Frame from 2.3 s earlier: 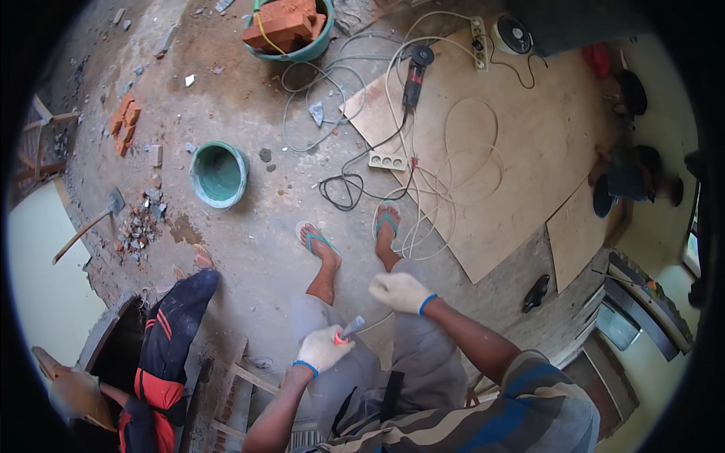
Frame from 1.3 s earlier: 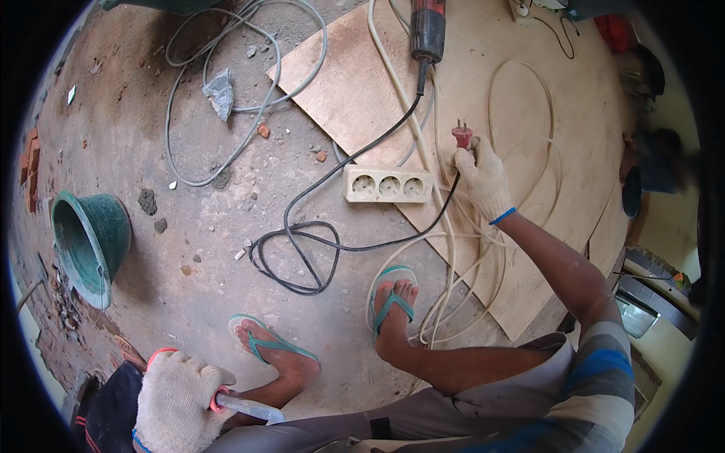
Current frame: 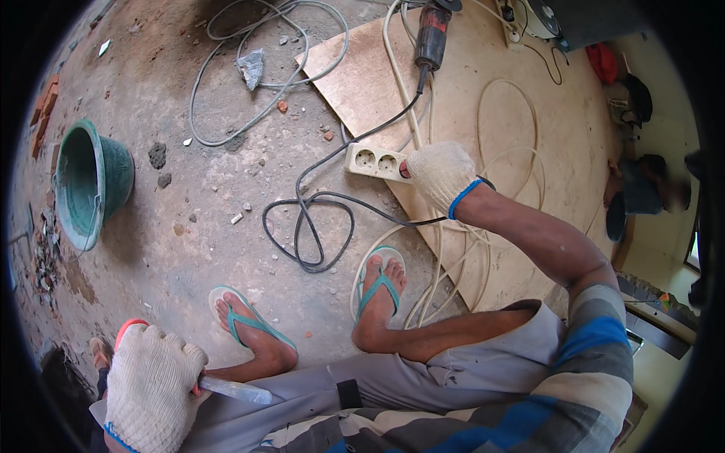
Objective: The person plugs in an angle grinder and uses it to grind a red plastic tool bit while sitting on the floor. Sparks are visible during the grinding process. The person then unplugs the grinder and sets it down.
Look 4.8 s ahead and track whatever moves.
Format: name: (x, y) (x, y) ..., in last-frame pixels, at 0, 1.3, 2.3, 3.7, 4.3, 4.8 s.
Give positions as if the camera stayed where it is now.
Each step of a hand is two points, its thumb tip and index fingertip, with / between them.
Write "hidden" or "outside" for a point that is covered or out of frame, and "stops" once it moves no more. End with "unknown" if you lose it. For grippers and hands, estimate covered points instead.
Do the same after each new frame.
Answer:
chisel with red-orange handle: (204, 384) (199, 373) (187, 362) (140, 206) (179, 228) (190, 238)
angle grinder: (433, 33) (433, 33) (433, 33) (245, 98) (244, 145) (332, 94)
white three-socket power strip: (383, 164) (375, 161) (380, 161) (384, 182) stops
left hand: (205, 390)/(193, 376) (194, 380)/(185, 366) (194, 371)/(184, 359) (153, 124)/(178, 129) (189, 162)/(200, 161) (212, 209)/(204, 217)
right hand: (416, 175)/(414, 171) (424, 172)/(421, 168) (412, 173)/(419, 172) (269, 95)/(230, 122) (233, 140)/(233, 159) (328, 83)/(319, 105)

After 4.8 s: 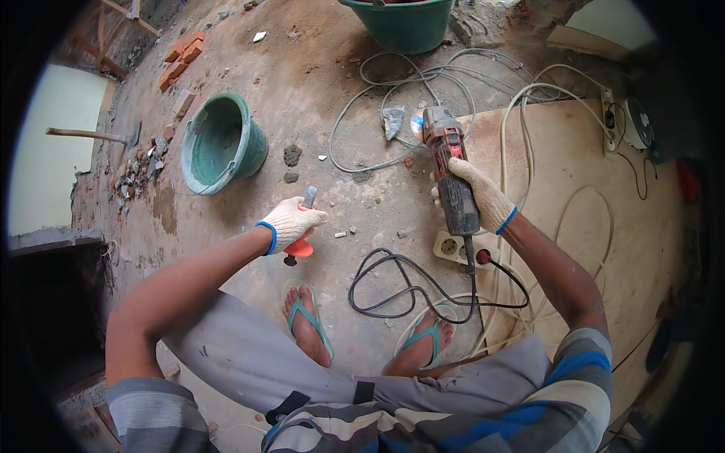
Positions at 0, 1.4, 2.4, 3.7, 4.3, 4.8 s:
chisel with red-orange handle: (301, 232) (332, 214) (336, 207) (331, 197) (325, 196) (323, 197)
angle grinder: (450, 170) (395, 214) (428, 201) (407, 173) (396, 176) (398, 174)
left hand: (326, 219)/(316, 221) (421, 281)/(407, 260) (343, 217)/(317, 207) (353, 228)/(333, 207) (347, 224)/(329, 204) (344, 225)/(325, 204)
right hand: (449, 160)/(437, 174) (415, 193)/(385, 214) (417, 202)/(416, 213) (415, 225)/(432, 175) (410, 224)/(424, 173) (409, 223)/(425, 173)

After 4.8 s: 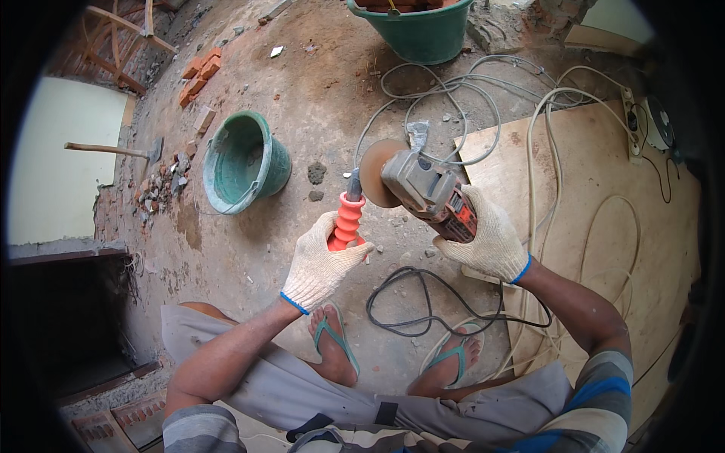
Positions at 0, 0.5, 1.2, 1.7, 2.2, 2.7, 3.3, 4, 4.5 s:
angle grinder: (425, 194) (424, 193) (425, 193) (424, 194) (424, 194) (422, 194) (440, 189) (424, 198) (425, 198)

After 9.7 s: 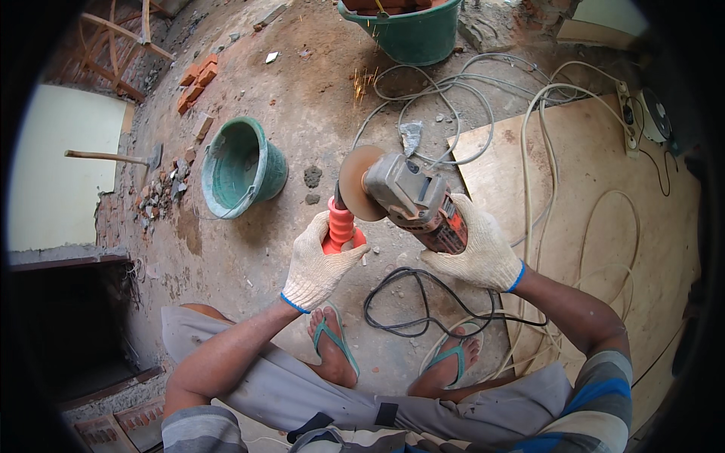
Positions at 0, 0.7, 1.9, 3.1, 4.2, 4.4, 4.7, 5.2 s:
angle grinder: (411, 200) (409, 200) (419, 195) (411, 205) (427, 189) (431, 194) (420, 206) (417, 203)
right hand: (426, 258)/(437, 199) (423, 259)/(437, 199) (433, 253)/(446, 196) (428, 260)/(441, 197) (432, 248)/(450, 194) (435, 252)/(453, 195) (433, 262)/(447, 195) (432, 256)/(447, 193)

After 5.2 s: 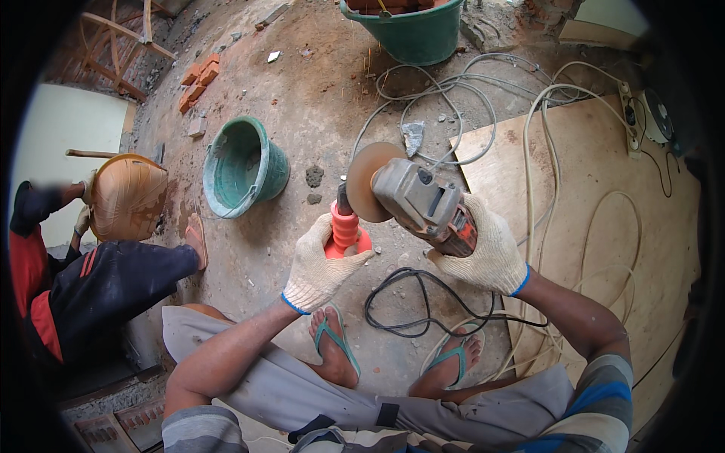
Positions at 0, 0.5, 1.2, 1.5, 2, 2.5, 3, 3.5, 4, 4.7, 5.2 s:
angle grinder: (419, 204) (417, 204) (429, 189) (431, 186) (421, 197) (410, 199) (420, 195) (416, 194) (416, 194) (434, 185) (432, 187)
left hand: (364, 251)/(351, 225) (359, 246)/(341, 220) (355, 242)/(337, 219) (366, 247)/(352, 223) (367, 252)/(356, 222) (367, 249)/(353, 224) (368, 250)/(352, 222) (368, 249)/(351, 222) (364, 247)/(347, 222) (363, 243)/(342, 217) (366, 237)/(351, 216)
right hand: (434, 257)/(449, 194) (433, 256)/(448, 196) (436, 245)/(454, 193) (440, 244)/(458, 190) (432, 253)/(447, 197) (426, 254)/(438, 195) (429, 254)/(448, 195) (429, 251)/(445, 194) (427, 251)/(442, 195) (439, 241)/(456, 190) (439, 247)/(457, 191)

